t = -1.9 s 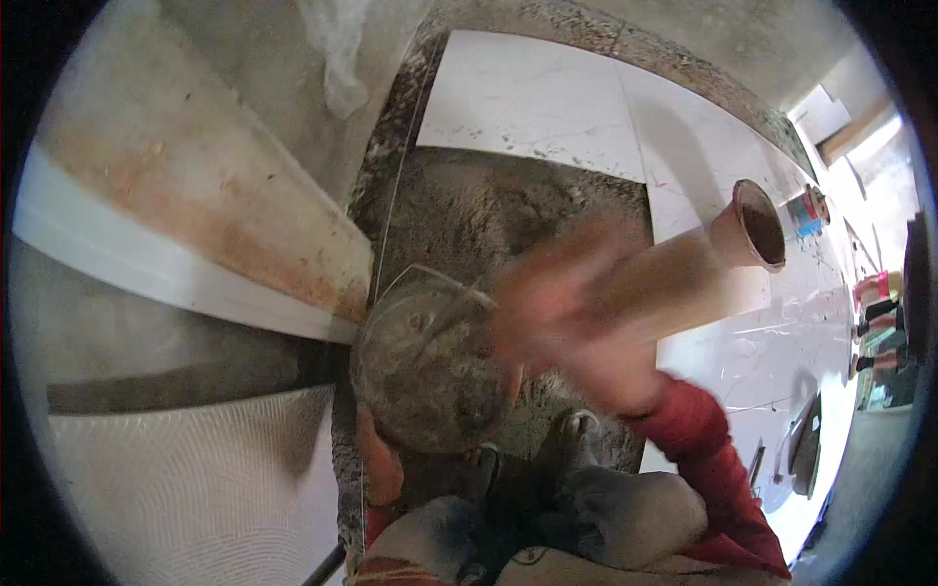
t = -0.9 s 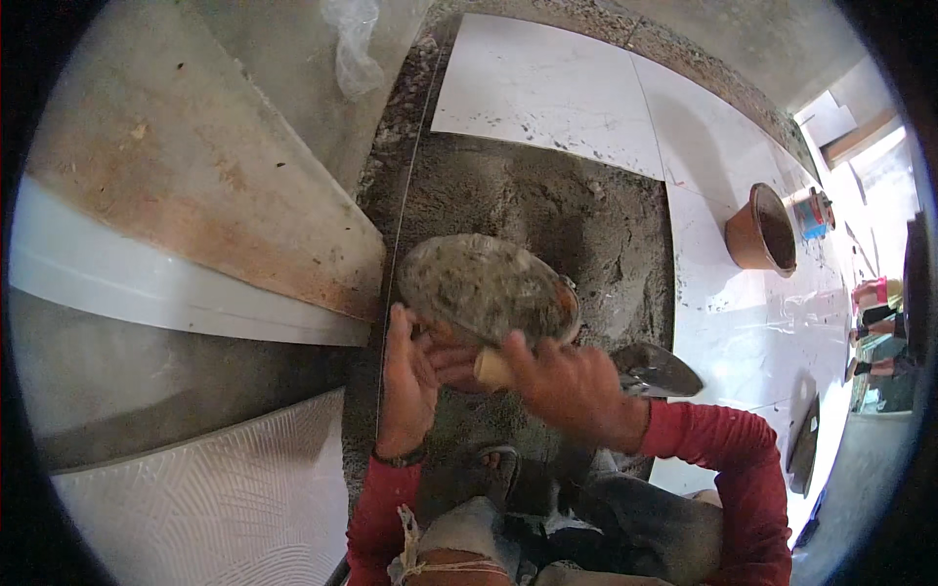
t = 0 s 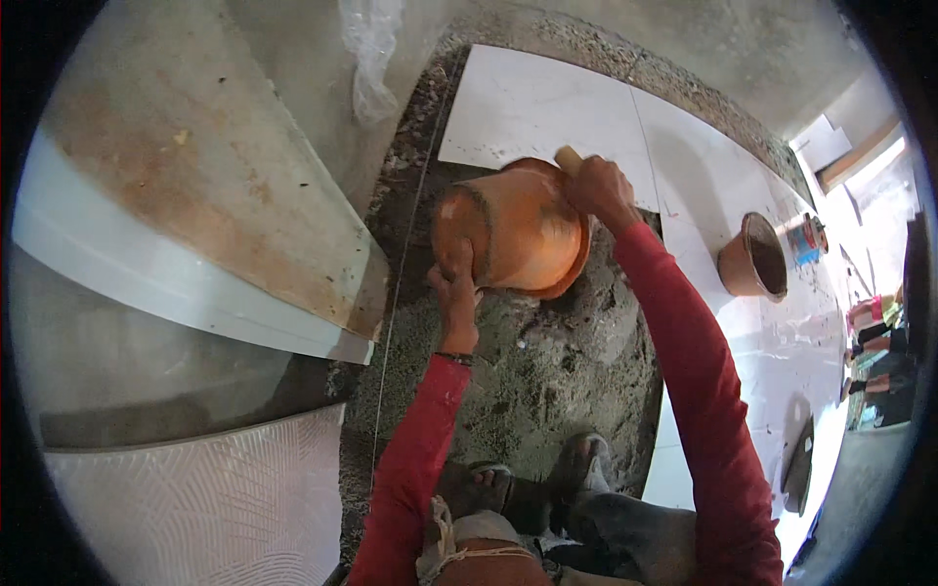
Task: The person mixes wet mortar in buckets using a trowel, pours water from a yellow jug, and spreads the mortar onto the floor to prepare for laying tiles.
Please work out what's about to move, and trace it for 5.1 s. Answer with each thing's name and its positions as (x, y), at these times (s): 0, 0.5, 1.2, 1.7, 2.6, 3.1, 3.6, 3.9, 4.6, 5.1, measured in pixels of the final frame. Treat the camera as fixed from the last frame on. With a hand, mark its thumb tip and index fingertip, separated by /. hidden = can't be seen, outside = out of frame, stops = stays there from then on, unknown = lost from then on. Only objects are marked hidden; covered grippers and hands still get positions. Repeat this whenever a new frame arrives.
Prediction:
orange mortar bucket with wire handle: (513, 230) (522, 248) (521, 296) (498, 283) (502, 268) (495, 252) (534, 271) (530, 264) (534, 273) (516, 250)
steel trowel with wooden handle: (613, 286) (613, 358) (611, 411) (598, 390) (669, 296) (596, 245) (556, 257) (558, 333) (525, 257) (563, 258)
left hand: (463, 252)/(453, 256) (465, 211)/(448, 203) (479, 250)/(442, 229) (415, 261)/(398, 233) (445, 289)/(410, 223) (427, 274)/(408, 250) (475, 293)/(465, 298) (466, 270)/(459, 262) (480, 271)/(447, 285) (500, 290)/(485, 280)
right hand: (569, 184)/(581, 173) (600, 274)/(605, 291) (582, 312)/(584, 315) (563, 312)/(574, 307) (466, 131)/(505, 155) (730, 299)/(734, 242) (562, 345)/(560, 329) (555, 370)/(557, 342) (552, 356)/(556, 317) (575, 308)/(582, 268)

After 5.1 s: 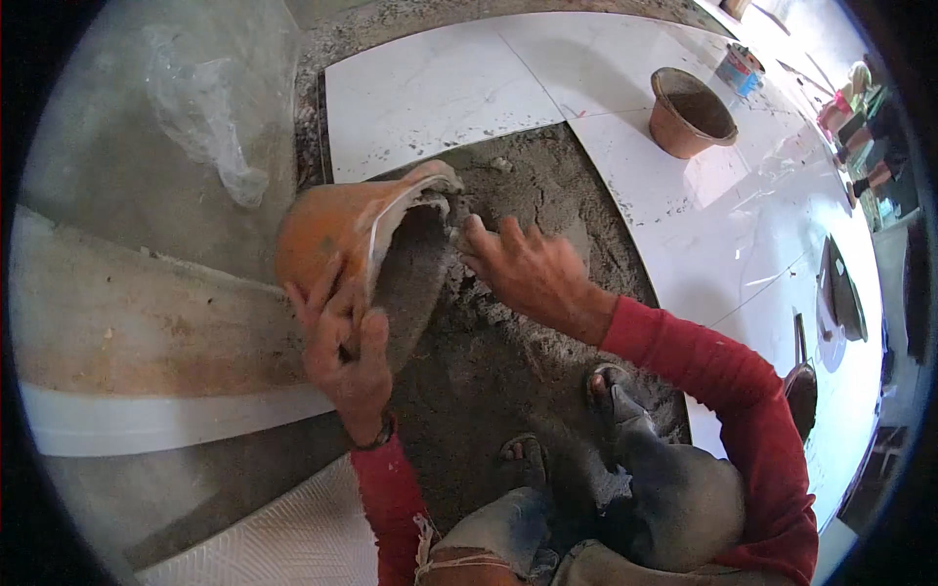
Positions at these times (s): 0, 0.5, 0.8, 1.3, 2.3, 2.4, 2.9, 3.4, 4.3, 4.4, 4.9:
orange mortar bucket with wire handle: (374, 261) (393, 229) (318, 222) (330, 43) (700, 95) stops
steel trowel with wooden handle: (447, 231) (415, 301) (526, 202) (530, 257) (592, 241) (568, 264) (569, 273) (576, 154) (562, 237) (559, 192) (535, 264)
left hand: (372, 305)/(366, 299) (332, 268)/(330, 248) (246, 264)/(272, 279) (145, 101)/(138, 97) (472, 85)/(459, 87) (270, 400)/(294, 347) (508, 560)/(473, 543) (472, 526)/(394, 487) (567, 428)/(521, 351) (555, 424)/(508, 350) (601, 421)/(570, 349)
right hand: (487, 269)/(469, 231) (481, 319)/(471, 345) (550, 299)/(559, 267) (544, 291)/(557, 265) (607, 267)/(612, 260) (584, 270)/(587, 270) (586, 269)/(580, 287) (587, 200)/(595, 193) (585, 260)/(571, 244) (587, 226)/(583, 226) (578, 291)/(580, 270)

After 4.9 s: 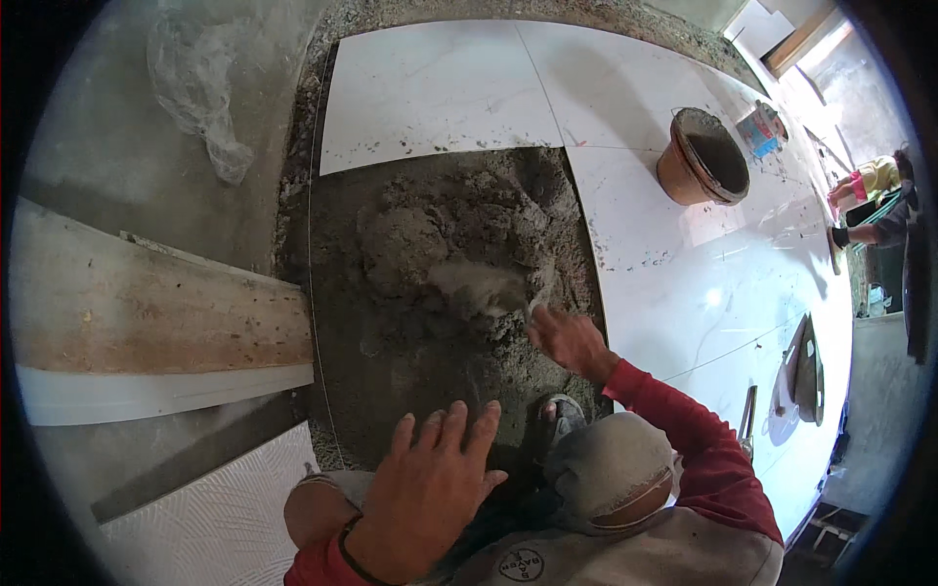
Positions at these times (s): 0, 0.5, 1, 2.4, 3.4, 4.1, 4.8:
steel trowel with wooden handle: (495, 293) (514, 213) (500, 204) (454, 247) (487, 227) (515, 268) (541, 308)
left hand: (504, 477)/(491, 408) (506, 479)/(490, 409) (484, 476)/(480, 406) (545, 498)/(534, 465) (527, 486)/(523, 428) (510, 478)/(512, 414) (520, 492)/(528, 427)
right hand: (532, 328)/(539, 308) (533, 234)/(544, 231) (512, 234)/(508, 221) (471, 282)/(466, 264) (491, 246)/(495, 237) (479, 246)/(483, 240) (490, 302)/(493, 301)

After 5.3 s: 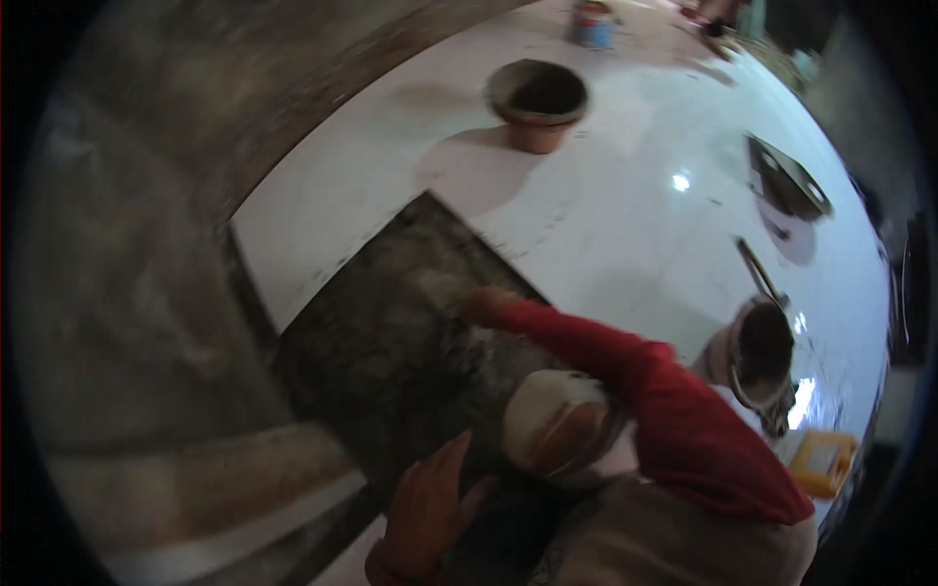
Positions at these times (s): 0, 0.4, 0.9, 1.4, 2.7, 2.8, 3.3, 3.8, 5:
steel trowel with wooden handle: (447, 294) (383, 349) (344, 329) (334, 336) (416, 241) (409, 250) (430, 264) (437, 235) (414, 238)
left hand: (485, 483)/(456, 436) (471, 426)/(441, 383) (411, 403)/(388, 369) (412, 413)/(390, 374) (396, 434)/(357, 396) (397, 436)/(360, 397) (435, 418)/(403, 377) (461, 423)/(436, 381) (469, 441)/(446, 396)
right hand: (473, 322)/(474, 315) (407, 365)/(413, 364) (372, 333)/(374, 328) (356, 319)/(347, 308) (447, 253)/(449, 252) (437, 272)/(435, 271) (431, 250)/(434, 247) (464, 242)/(467, 242) (427, 266)/(439, 260)

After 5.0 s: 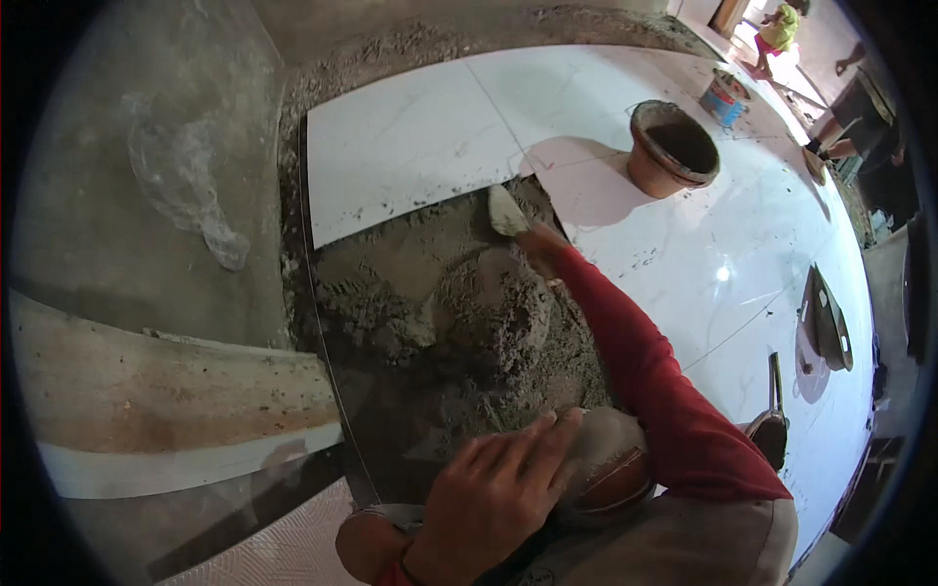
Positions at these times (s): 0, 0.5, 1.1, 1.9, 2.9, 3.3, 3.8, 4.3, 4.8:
steel trowel with wooden handle: (510, 217) (505, 223) (414, 301) (408, 408) (397, 416) (360, 272) (452, 361) (508, 381) (457, 314)
left hand: (556, 462)/(564, 410) (534, 469)/(533, 416) (538, 503)/(545, 451) (604, 484)/(599, 437) (544, 485)/(524, 478) (505, 497)/(486, 469) (533, 500)/(520, 453) (549, 493)/(547, 436) (528, 533)/(518, 440)
right hand: (511, 250)/(524, 250) (517, 240)/(519, 236) (446, 327)/(455, 314) (442, 404)/(458, 406) (437, 409)/(423, 394) (391, 282)/(396, 276) (480, 351)/(490, 341) (540, 385)/(556, 375) (457, 327)/(456, 343)

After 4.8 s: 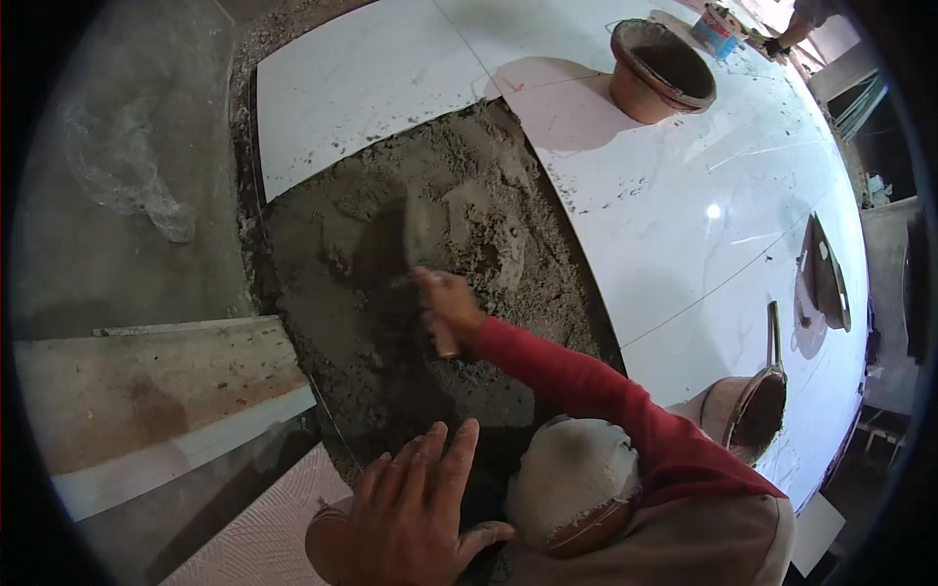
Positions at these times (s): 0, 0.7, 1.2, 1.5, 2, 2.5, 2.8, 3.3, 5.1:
steel trowel with wooden handle: (418, 256) (336, 225) (487, 265) (465, 178) (524, 273) (509, 266) (534, 249) (550, 210) (518, 183)
left hand: (494, 524)/(470, 422) (483, 542)/(470, 441) (487, 541)/(455, 447) (542, 533)/(516, 437) (518, 492)/(492, 413) (511, 510)/(499, 424) (505, 528)/(481, 447) (501, 515)/(479, 432) (536, 499)/(500, 417)
right hand: (418, 271)/(420, 288) (334, 236)/(335, 252) (501, 280)/(489, 296) (495, 203)/(513, 205) (564, 281)/(584, 284) (534, 310)/(545, 296) (546, 286)/(552, 283) (559, 239)/(561, 235) (548, 208)/(542, 212)

